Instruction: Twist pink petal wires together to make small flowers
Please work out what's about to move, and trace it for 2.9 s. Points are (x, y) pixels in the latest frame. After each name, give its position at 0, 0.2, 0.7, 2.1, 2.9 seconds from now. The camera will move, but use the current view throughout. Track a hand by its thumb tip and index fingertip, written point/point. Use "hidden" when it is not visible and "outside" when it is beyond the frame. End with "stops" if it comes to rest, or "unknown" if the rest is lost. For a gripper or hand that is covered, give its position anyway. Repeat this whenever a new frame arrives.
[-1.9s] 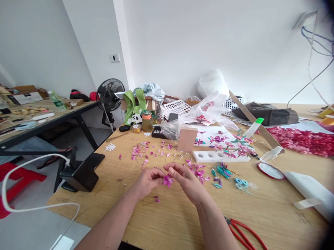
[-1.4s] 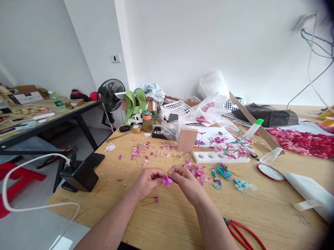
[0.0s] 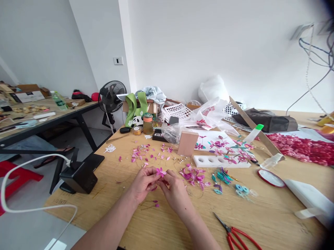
small pink wire-stemmed flower: (161, 172) (159, 171) (163, 166) (199, 142) (200, 119)
left hand: (162, 174)/(159, 177) (162, 174)/(158, 176) (161, 173)/(162, 170) (168, 175)/(167, 179) unknown
right hand: (160, 181)/(158, 185) (160, 181)/(158, 185) (158, 177)/(160, 183) (195, 146)/(196, 152) (196, 120)/(198, 123)

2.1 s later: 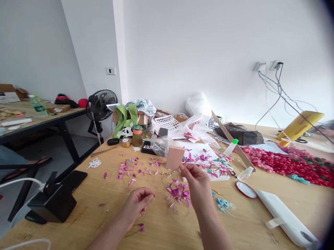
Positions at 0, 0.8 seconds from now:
small pink wire-stemmed flower: (184, 160) (186, 132)
right hand: (181, 165)/(181, 170) (183, 134)/(185, 137)

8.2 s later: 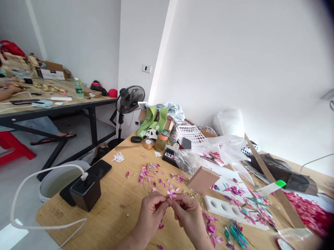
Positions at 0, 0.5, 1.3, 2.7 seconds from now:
small pink wire-stemmed flower: (171, 193) (178, 189) (179, 190) (186, 197)
left hand: (170, 200)/(172, 207) (168, 193)/(170, 199) (172, 197)/(166, 205) (174, 203)/(171, 211)
right hand: (167, 201)/(167, 201) (176, 193)/(175, 199) (172, 197)/(171, 200) (175, 202)/(172, 207)

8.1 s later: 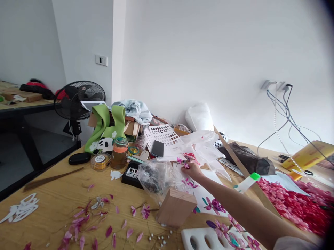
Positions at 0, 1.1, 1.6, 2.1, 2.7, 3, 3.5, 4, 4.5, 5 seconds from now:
right hand: (181, 166)/(185, 170) (181, 166)/(182, 167) (187, 166)/(189, 167) (247, 225)/(239, 205) outside outside outside outside outside outside

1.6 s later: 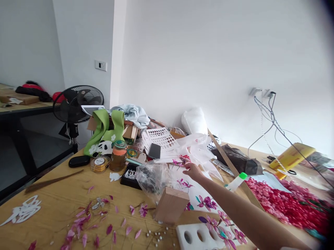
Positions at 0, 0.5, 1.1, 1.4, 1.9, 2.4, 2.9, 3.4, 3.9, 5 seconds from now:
right hand: (183, 167)/(185, 168) (226, 212)/(222, 197) outside outside outside outside outside outside outside outside

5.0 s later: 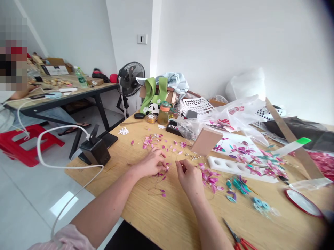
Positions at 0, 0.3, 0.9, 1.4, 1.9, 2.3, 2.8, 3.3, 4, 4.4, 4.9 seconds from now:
thin gold wire: (176, 160) (172, 164) (165, 173) (165, 172) (164, 172) (170, 163) (174, 161) (172, 164) (174, 162) stops
left hand: (166, 169)/(166, 169) (163, 160)/(164, 161) (159, 150)/(160, 152) (159, 150)/(161, 152) (160, 150)/(161, 152) (166, 154)/(166, 156) (174, 165)/(170, 166) (173, 167)/(170, 171) (173, 163)/(170, 165) (171, 161)/(167, 163) (171, 160)/(167, 163)
right hand: (178, 162)/(177, 167) (173, 165)/(174, 171) (166, 173)/(168, 180) (167, 174)/(168, 181) (167, 174)/(168, 179) (171, 164)/(172, 170) (176, 161)/(175, 166) (173, 163)/(172, 167) (177, 160)/(177, 165) (178, 159)/(177, 163) (181, 160)/(184, 168)

